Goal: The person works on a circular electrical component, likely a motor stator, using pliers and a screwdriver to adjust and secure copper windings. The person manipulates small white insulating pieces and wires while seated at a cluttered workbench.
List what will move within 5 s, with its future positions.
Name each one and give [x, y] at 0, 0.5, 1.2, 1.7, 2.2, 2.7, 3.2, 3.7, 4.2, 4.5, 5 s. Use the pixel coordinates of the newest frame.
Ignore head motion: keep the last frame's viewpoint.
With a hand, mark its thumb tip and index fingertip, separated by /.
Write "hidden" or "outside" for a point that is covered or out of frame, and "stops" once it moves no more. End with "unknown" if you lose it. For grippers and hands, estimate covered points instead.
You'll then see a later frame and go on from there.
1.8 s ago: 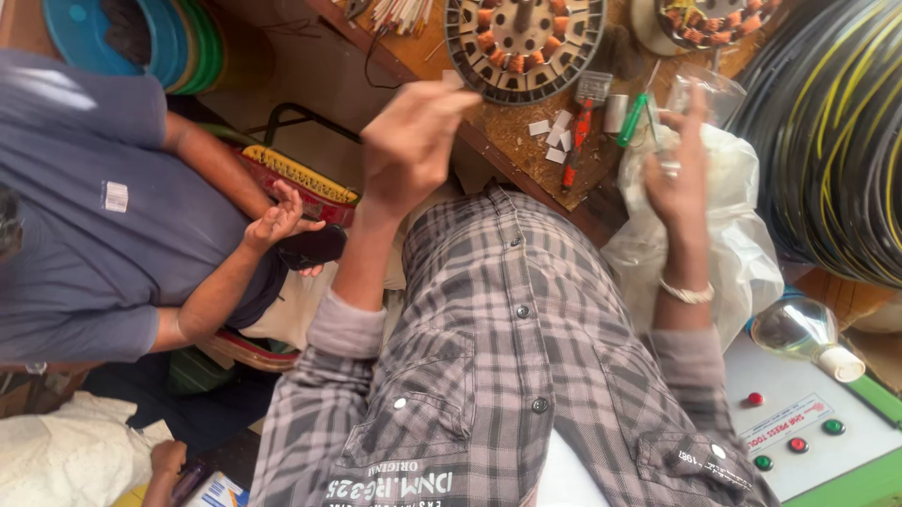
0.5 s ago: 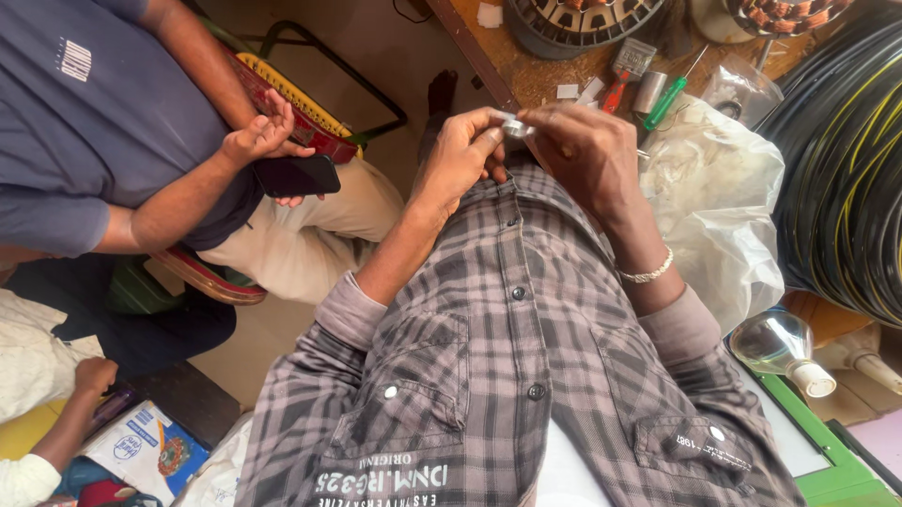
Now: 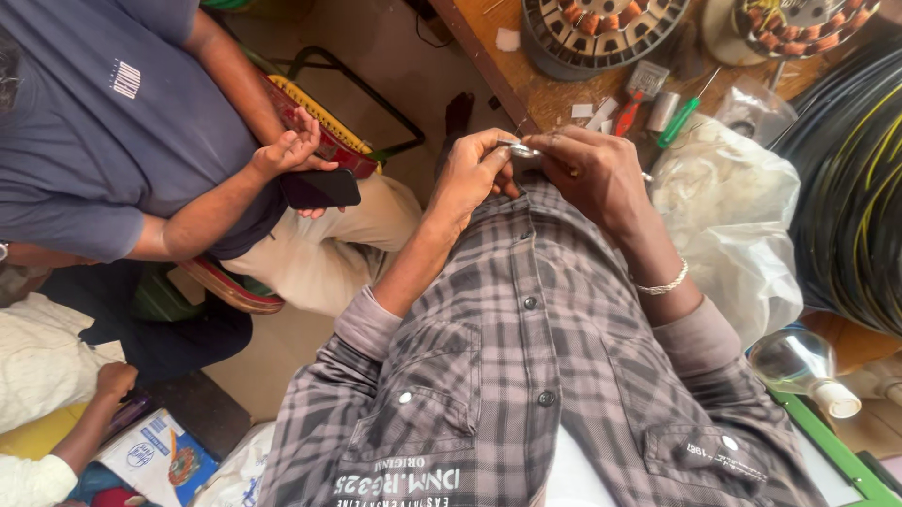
metal scissors: [530, 151] [651, 124] [690, 103] stops
thin copper wire: [510, 145] [520, 124] [542, 80] hidden hidden hidden [585, 97] [611, 97] [637, 98] [628, 94] [613, 88]
left hand: [507, 149]/[521, 151] [492, 160]/[509, 158] [510, 74]/[512, 71] outside outside [565, 84]/[592, 55] [577, 87]/[584, 71] [598, 47]/[604, 30] [606, 91]/[597, 74] [602, 89]/[621, 55] [594, 81]/[626, 60]
right hand: [542, 149]/[532, 131] [639, 126]/[645, 106] [565, 94]/[568, 87] [598, 70]/[608, 68] [659, 97]/[654, 93] [625, 101]/[631, 105] [586, 115]/[595, 109] [644, 144]/[642, 147] [645, 124]/[652, 125] [631, 112]/[638, 119] [612, 103]/[622, 107]

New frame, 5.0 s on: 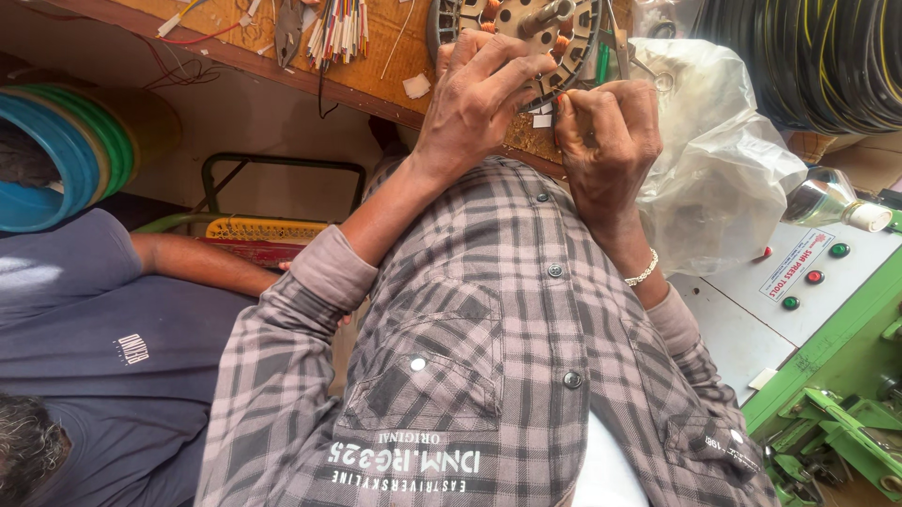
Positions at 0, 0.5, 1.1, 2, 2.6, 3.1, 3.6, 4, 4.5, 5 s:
thin copper wire: [555, 89] [547, 88] [543, 103] hidden hidden hidden hidden hidden hidden hidden
left hand: [535, 92]/[551, 63] [546, 83]/[545, 75] [542, 86]/[545, 81] [529, 77]/[538, 71] [536, 70]/[540, 64] [543, 74]/[539, 71] [537, 79]/[535, 73] [532, 75]/[532, 73] [534, 73]/[537, 60] [521, 58]/[522, 37]
right hand: [562, 100]/[574, 100] [539, 103]/[556, 91] [566, 103]/[558, 108] [573, 103]/[596, 39] [540, 172]/[528, 116] [577, 102]/[597, 54] [555, 134]/[556, 126] [612, 86]/[618, 65] [581, 98]/[580, 99] outside

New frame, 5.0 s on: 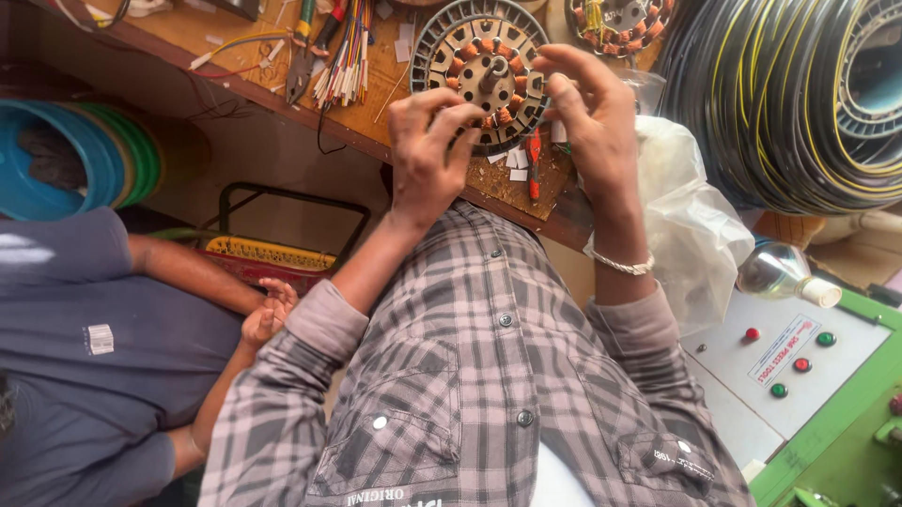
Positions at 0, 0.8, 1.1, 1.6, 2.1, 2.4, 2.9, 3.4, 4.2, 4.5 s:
thin copper wire: hidden hidden [537, 85] [508, 116] [544, 86] [517, 88] hidden hidden hidden [461, 101]
left hand: [478, 129]/[477, 112] [484, 102]/[476, 103] [405, 108]/[399, 106] [486, 126]/[497, 106] [493, 131]/[476, 88] [473, 102]/[463, 88] [461, 114]/[438, 75] [459, 116]/[441, 87] [456, 112]/[446, 100] [451, 113]/[445, 101]
right hand: [553, 77]/[546, 51] [596, 72]/[587, 79] [552, 98]/[554, 100] [519, 132]/[519, 124] [603, 83]/[590, 91] [571, 87]/[564, 97] [494, 98]/[492, 110] [482, 91]/[485, 109] [471, 95]/[473, 111] [465, 99]/[483, 106]

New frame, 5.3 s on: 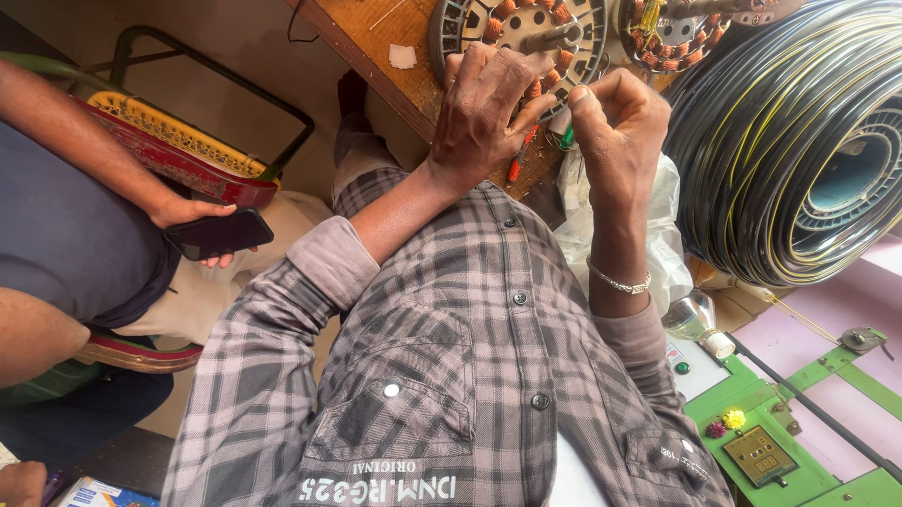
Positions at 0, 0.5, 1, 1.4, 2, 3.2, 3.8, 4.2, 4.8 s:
left hand: [555, 101]/[549, 57] [554, 100]/[547, 56] [554, 97]/[549, 60] [552, 90]/[546, 71] [555, 88]/[545, 87] [561, 86]/[550, 87] [558, 89]/[549, 89] [556, 90]/[552, 92] [561, 87]/[555, 85]
right hand: [575, 92]/[580, 110] [572, 84]/[576, 102] [570, 78]/[572, 99] [571, 83]/[568, 104] [576, 81]/[571, 101] [558, 138]/[575, 107] [560, 135]/[573, 89] [567, 123]/[599, 73] [558, 136]/[568, 113]

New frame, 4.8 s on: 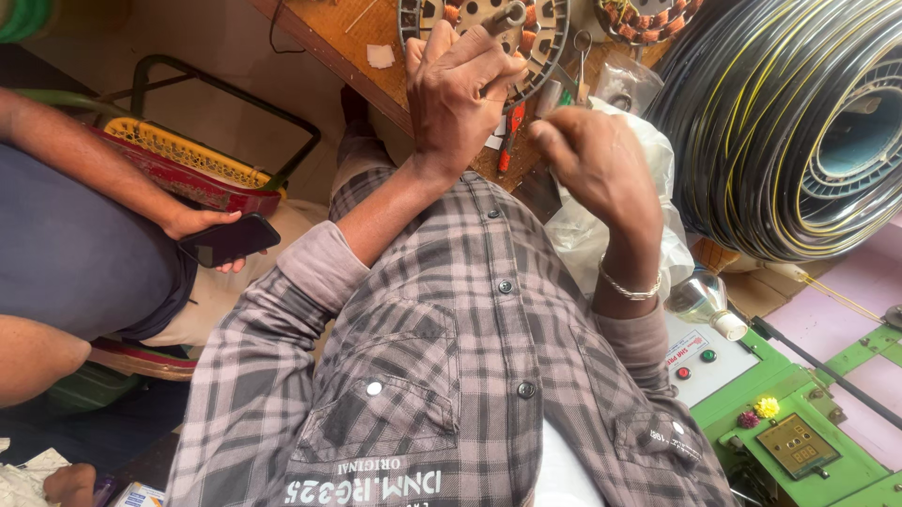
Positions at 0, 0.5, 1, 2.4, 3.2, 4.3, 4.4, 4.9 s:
metal scissors: [582, 85] [582, 85] hidden [589, 167] [620, 132] [501, 150] [509, 146] [539, 152]
thin copper wire: hidden hidden [525, 75] hidden hidden [475, 127] [480, 130] [464, 124]
left hand: [525, 71]/[518, 69] [527, 69]/[520, 69] [523, 68]/[521, 68] outside [471, 98]/[484, 102] [462, 130]/[476, 140] [464, 131]/[478, 141] [457, 69]/[421, 26]
right hand: [527, 121]/[536, 96] [569, 95]/[569, 91] [538, 84]/[547, 85] [593, 150]/[587, 119] [606, 134]/[601, 113] [514, 129]/[498, 118] [518, 119]/[501, 107] [533, 152]/[522, 139]

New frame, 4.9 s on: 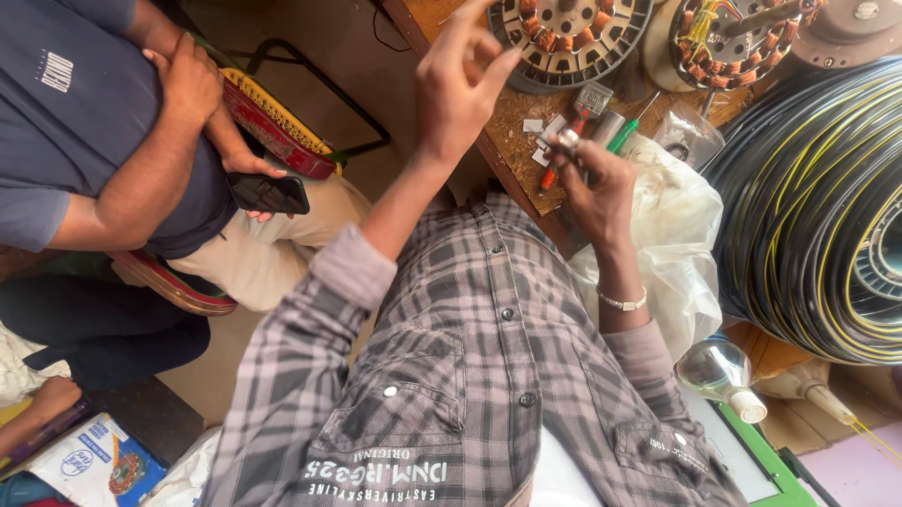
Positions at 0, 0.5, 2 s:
metal scissors: [567, 142] [544, 147] [514, 129]
thin copper wire: [504, 115] [490, 105] [482, 111]
left hand: [510, 53]/[489, 7] [483, 90]/[489, 89] [473, 98]/[483, 95]
right hand: [560, 157]/[553, 142] [548, 157]/[544, 137] [527, 143]/[518, 121]

